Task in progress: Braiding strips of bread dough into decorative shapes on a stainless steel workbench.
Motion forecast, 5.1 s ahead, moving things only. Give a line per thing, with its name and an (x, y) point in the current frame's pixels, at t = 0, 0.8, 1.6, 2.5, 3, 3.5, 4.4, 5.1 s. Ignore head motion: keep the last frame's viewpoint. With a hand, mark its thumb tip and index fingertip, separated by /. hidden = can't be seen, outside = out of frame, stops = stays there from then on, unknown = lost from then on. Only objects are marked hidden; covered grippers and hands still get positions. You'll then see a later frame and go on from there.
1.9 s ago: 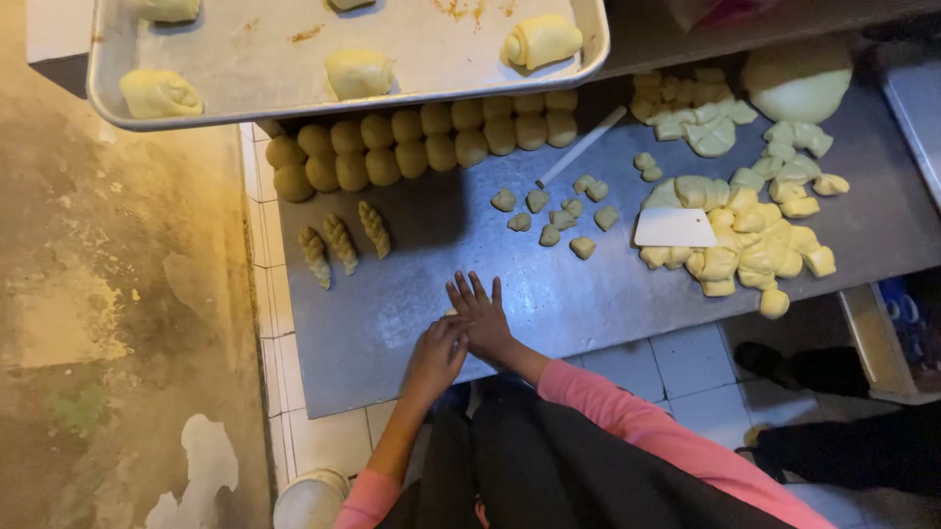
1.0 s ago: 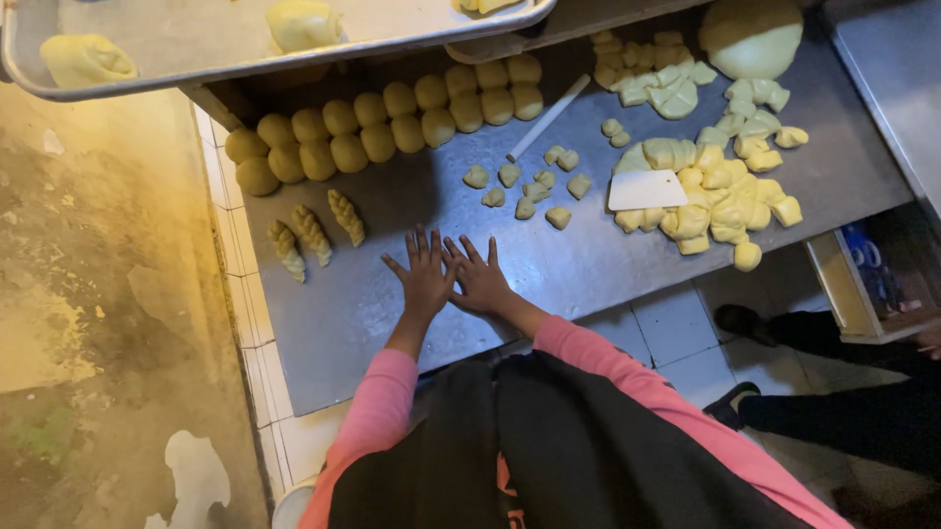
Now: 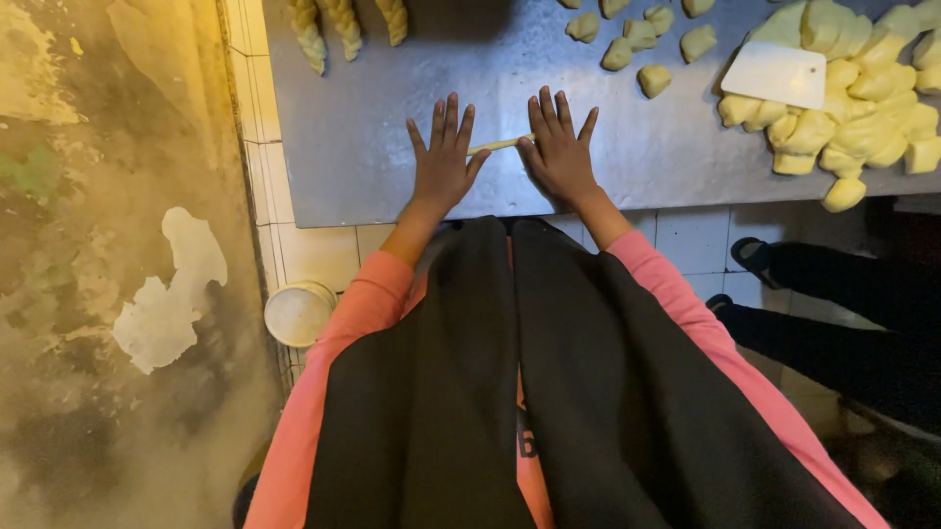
pale yellow dough piece: (498, 144) (452, 153) (460, 188) stops
pale yellow dough piece: (582, 26) (582, 26) (593, 18) hidden hidden (527, 167) hidden (530, 184)
left hand: (488, 152)/(469, 107) (452, 191)/(444, 175) (439, 201)/(435, 174) (478, 180)/(466, 126) (539, 189)/(546, 138) (571, 196)/(588, 165) (583, 164)/(601, 114) (543, 234)/(565, 197)
right hand: (522, 143)/(535, 100) (472, 125)/(459, 114) (597, 29)/(600, 5) (471, 99)/(504, 45) (477, 166)/(514, 115) (530, 231)/(551, 182) (533, 194)/(586, 142) (561, 230)/(570, 208)

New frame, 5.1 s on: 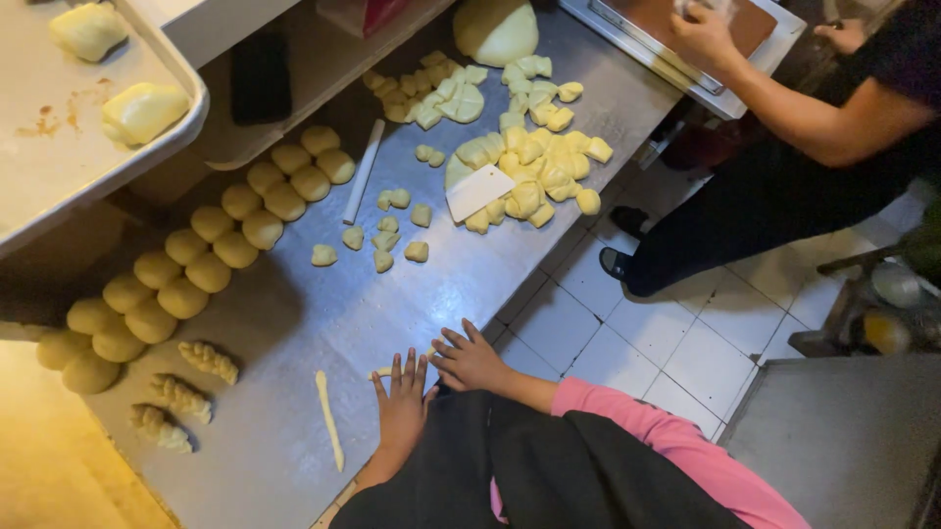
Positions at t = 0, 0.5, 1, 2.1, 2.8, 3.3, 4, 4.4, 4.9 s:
pale yellow dough piece: (329, 420) (329, 420) (329, 420) (329, 420) (349, 430) (438, 448) stops
pale yellow dough piece: (397, 369) hidden hidden (414, 360) (371, 404) (459, 425) stops
pale yellow dough piece: (416, 251) (416, 251) (416, 251) (416, 251) (416, 251) (462, 301) (524, 367) (574, 453) (508, 343)
left hand: (436, 388)/(422, 354) (438, 361)/(424, 331) (410, 323)/(396, 300) (385, 377)/(385, 367) (339, 380)/(329, 385) (344, 418)/(296, 385) (508, 397)/(509, 368) (539, 480)/(540, 457) (496, 481)/(503, 472)
right hand: (442, 374)/(433, 357) (436, 367)/(429, 330) (420, 340)/(406, 316) (431, 347)/(430, 342) (414, 410)/(411, 399) (425, 315)/(420, 298) (523, 366)/(514, 358) (588, 449)/(582, 435) (496, 372)/(494, 341)

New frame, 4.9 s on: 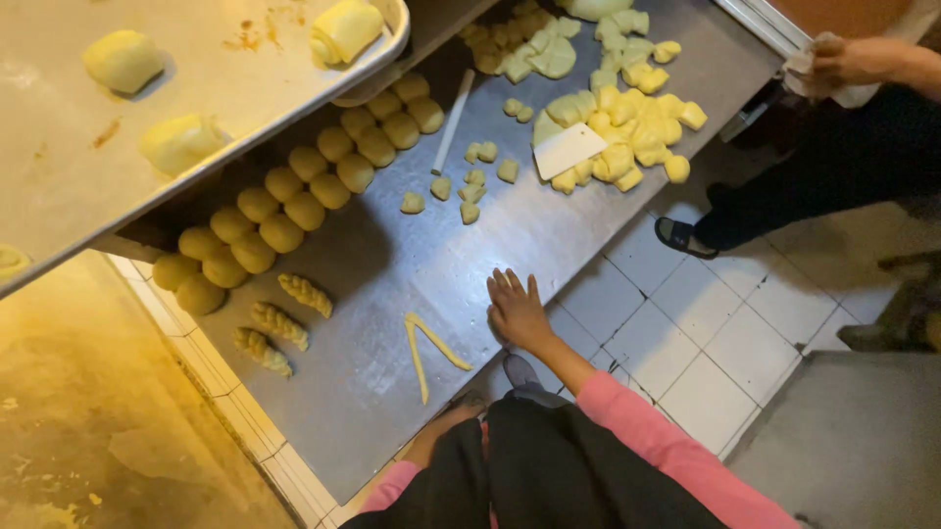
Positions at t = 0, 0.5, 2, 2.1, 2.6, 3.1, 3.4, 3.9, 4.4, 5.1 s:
pale yellow dough piece: (504, 279) hidden hidden hidden hidden hidden hidden (535, 274) (439, 368) (383, 386)
left hand: (485, 411)/(493, 405) (470, 464)/(471, 451) (534, 262)/(516, 239) (511, 249)/(488, 224) (542, 295)/(520, 268) (505, 264)/(490, 243) (517, 268)/(505, 243) (514, 297)/(503, 275) (455, 356)/(439, 359) (435, 380)/(423, 375)
right hand: (490, 305)/(491, 275) (442, 263)/(445, 220) (521, 313)/(500, 264) (505, 303)/(486, 254) (548, 306)/(530, 274) (509, 262)/(503, 236) (522, 269)/(511, 243) (541, 260)/(538, 252) (434, 300)/(427, 305) (398, 311)/(407, 293)

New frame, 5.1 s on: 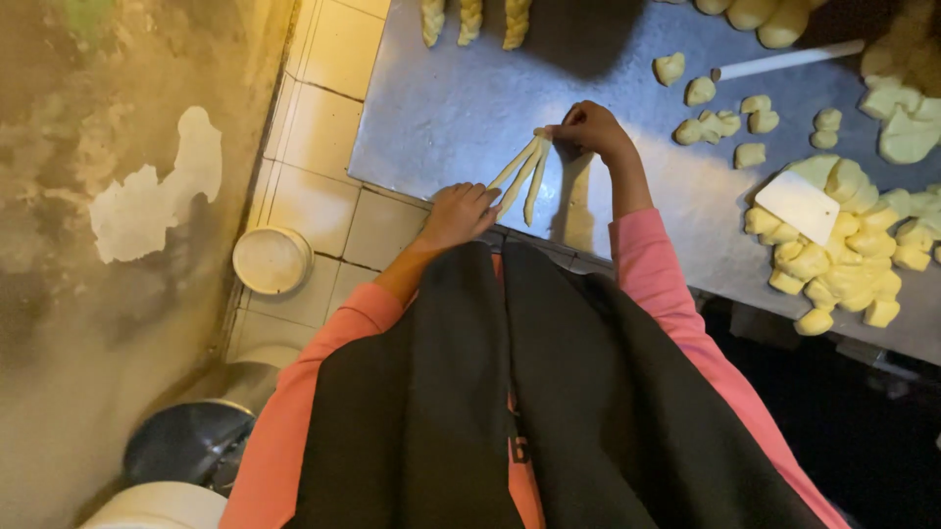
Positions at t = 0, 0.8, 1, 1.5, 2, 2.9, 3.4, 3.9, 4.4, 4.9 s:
pale yellow dough piece: (512, 166) (477, 110) (481, 101) (460, 119) (520, 154) (510, 172) (491, 142) (493, 160) (494, 153) (487, 156)
pale yellow dough piece: (535, 182) (518, 162) (516, 144) (475, 154) (458, 135) (472, 128) (490, 147) (509, 165) (497, 160) (488, 164)
pale yellow dough piece: (519, 179) (432, 133) (432, 133) (432, 133) (481, 138) (446, 129) (461, 120) (472, 144) (478, 131) (477, 135)
left hand: (499, 210)/(498, 194) (467, 101)/(463, 96) (473, 97)/(469, 92) (457, 115)/(453, 109) (497, 184)/(516, 170) (461, 122)/(463, 108) (481, 148)/(483, 146) (489, 201)/(501, 182) (476, 166)/(485, 159) (507, 138)/(506, 133)
right hand: (545, 129)/(567, 127) (536, 169)/(524, 174) (526, 143)/(514, 142) (458, 166)/(479, 171) (532, 143)/(520, 149) (464, 159)/(455, 156) (483, 156)/(490, 156) (520, 180)/(531, 172) (498, 172)/(494, 171) (472, 187)/(478, 184)

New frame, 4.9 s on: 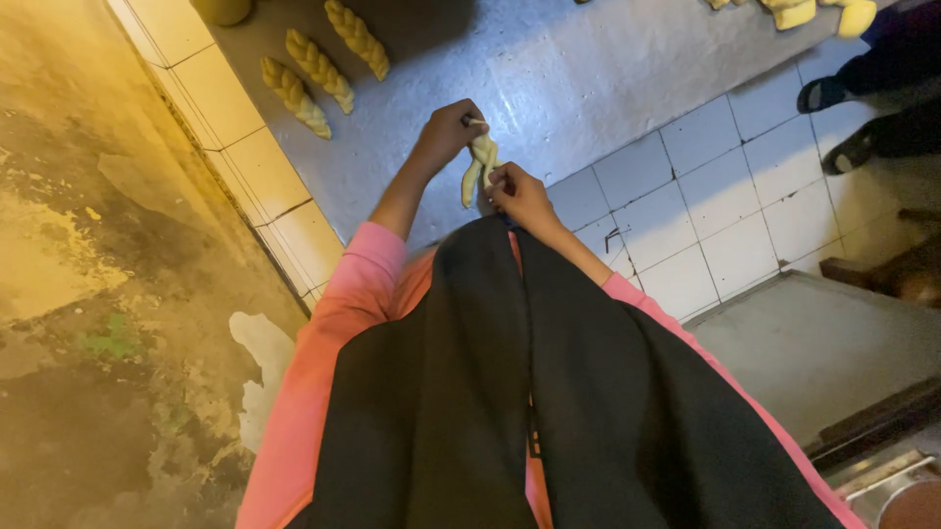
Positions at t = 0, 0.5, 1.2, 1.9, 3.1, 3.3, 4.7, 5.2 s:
pale yellow dough piece: (481, 156) (487, 152) (475, 138) (468, 139) (466, 131) (469, 129) (481, 127) (480, 133)
pale yellow dough piece: (484, 159) (489, 155) (478, 141) (471, 139) (469, 132) (472, 130) (481, 128) (481, 134)
pale yellow dough piece: (479, 160) (486, 156) (472, 145) (461, 144) (464, 135) (467, 133) (479, 130) (478, 135)
left hand: (485, 128)/(480, 126) (489, 116)/(484, 111) (484, 179)/(458, 133) (489, 183)/(485, 174) (483, 171)/(475, 168) (490, 172)/(485, 167) (488, 184)/(493, 167) (491, 186)/(492, 179)
right hand: (491, 190)/(492, 182) (484, 201)/(488, 195) (507, 154)/(509, 141) (499, 152)/(496, 131) (487, 201)/(480, 172) (503, 170)/(505, 145) (511, 175)/(507, 165) (512, 170)/(516, 166)

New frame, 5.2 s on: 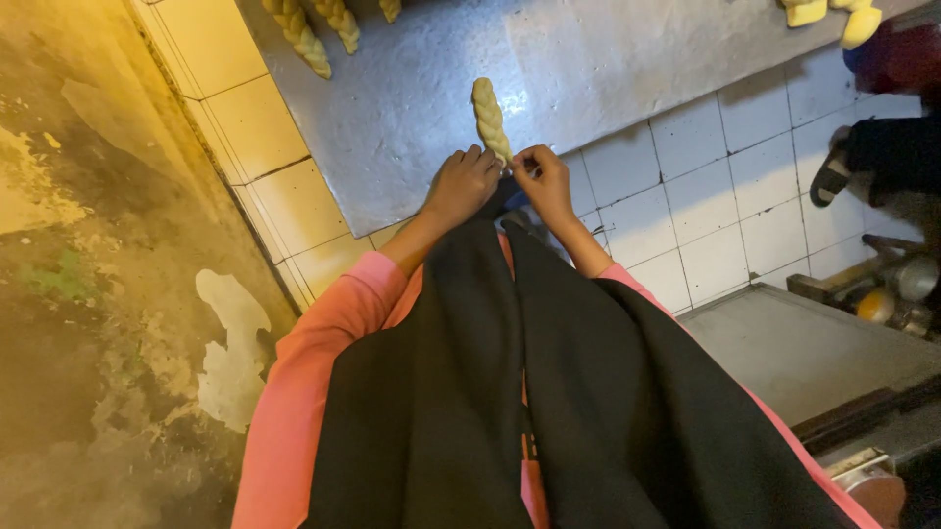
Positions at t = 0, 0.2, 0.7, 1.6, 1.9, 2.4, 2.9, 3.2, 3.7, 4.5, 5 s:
pale yellow dough piece: (490, 121) (492, 119) (494, 127) (475, 53) outside outside stops
pale yellow dough piece: (490, 122) (492, 120) (494, 129) (475, 53) outside outside stops
pale yellow dough piece: (490, 122) (492, 120) (494, 129) (475, 53) outside outside stops
small dough lump: hidden hidden hidden outside outside outside (597, 104) hidden hidden hidden hidden
left hand: (495, 176)/(496, 169) (489, 187)/(489, 177) (471, 95)/(477, 75) outside/(470, 4) outside (356, 211)/(360, 188) (364, 189)/(366, 167) (407, 180)/(413, 157) (489, 206)/(500, 181) (555, 122)/(551, 81) (581, 100)/(573, 44)
right hand: (517, 162)/(521, 159) (507, 177)/(505, 165) (503, 190)/(499, 173) (494, 92)/(506, 69) (453, 62)/(467, 53) outside (553, 117)/(549, 93) (553, 191)/(545, 150) (462, 79)/(481, 16) (514, 170)/(528, 107) (530, 174)/(553, 127)

